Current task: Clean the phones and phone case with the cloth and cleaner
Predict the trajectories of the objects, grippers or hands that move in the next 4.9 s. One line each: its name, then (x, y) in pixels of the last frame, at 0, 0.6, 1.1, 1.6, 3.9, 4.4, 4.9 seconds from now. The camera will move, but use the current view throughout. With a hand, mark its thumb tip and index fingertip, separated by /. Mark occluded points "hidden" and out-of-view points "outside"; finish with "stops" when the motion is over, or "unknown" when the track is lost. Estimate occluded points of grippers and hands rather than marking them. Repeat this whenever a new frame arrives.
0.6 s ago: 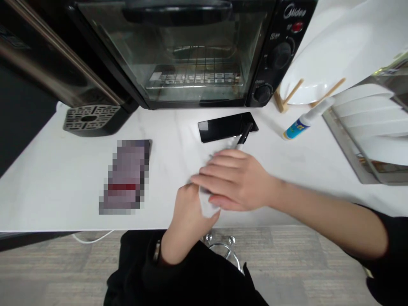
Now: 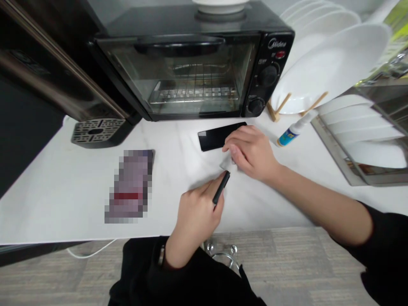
black-edged phone case: (226, 177) (223, 192) (232, 167) (241, 145) (217, 195) (241, 151) (242, 143)
light grey cleaning cloth: (228, 162) (221, 177) (205, 215) (212, 199) (221, 182) (217, 190) (213, 199)
right hand: (227, 151)/(222, 156) (219, 173)/(210, 171) (210, 202)/(198, 186) (213, 189)/(202, 177) (217, 174)/(206, 168) (210, 218)/(192, 198) (212, 195)/(196, 179)

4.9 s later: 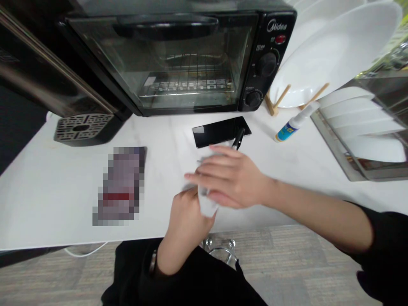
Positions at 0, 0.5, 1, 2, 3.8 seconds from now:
black-edged phone case: (237, 141) (219, 177) (222, 174) hidden (232, 174)
light grey cleaning cloth: (207, 201) (223, 163) (228, 160) (204, 198) (241, 164)
right hand: (206, 197)/(189, 180) (216, 158)/(207, 140) (223, 148)/(212, 145) (206, 191)/(192, 181) (262, 186)/(220, 162)

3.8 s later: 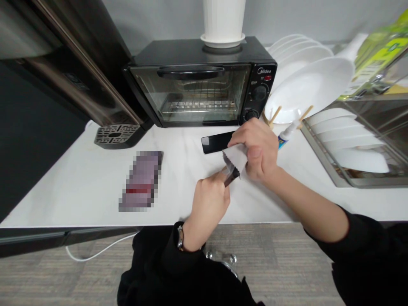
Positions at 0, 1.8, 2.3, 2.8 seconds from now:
light grey cleaning cloth: (236, 157) (225, 168) (218, 196) (219, 176)
right hand: (246, 167)/(222, 158) (231, 169)/(215, 159) (217, 205)/(208, 176) (217, 190)/(207, 163)

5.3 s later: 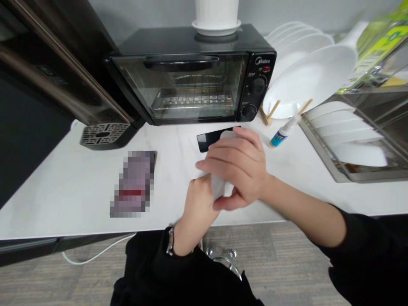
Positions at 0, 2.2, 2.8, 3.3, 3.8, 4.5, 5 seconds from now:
black-edged phone case: hidden hidden (232, 185) (232, 188) (242, 183) (230, 194) (242, 183)
light grey cleaning cloth: (220, 184) (237, 180) (244, 173) (240, 177) (245, 165) (239, 180) (233, 193)
right hand: (221, 201)/(203, 158) (243, 157)/(224, 163) (248, 147)/(228, 162) (244, 164)/(216, 159) (249, 141)/(230, 161) (239, 193)/(213, 179) (254, 201)/(211, 170)

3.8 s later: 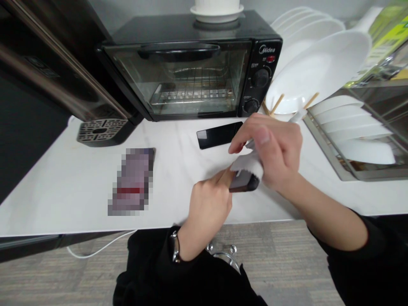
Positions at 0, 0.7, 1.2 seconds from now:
black-edged phone case: (244, 181) (231, 192) (243, 181)
light grey cleaning cloth: (249, 163) (242, 180) (235, 194)
right hand: (254, 137)/(232, 159) (242, 195)/(214, 178) (259, 203)/(212, 168)

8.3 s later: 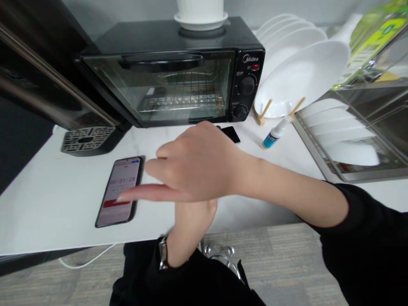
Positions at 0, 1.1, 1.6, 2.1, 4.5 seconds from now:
black-edged phone case: hidden (238, 142) (236, 153) (240, 139) (219, 167)
right hand: (109, 209)/(176, 184) (200, 172)/(195, 170) (193, 191)/(191, 178) (196, 184)/(195, 167) (220, 138)/(214, 145)

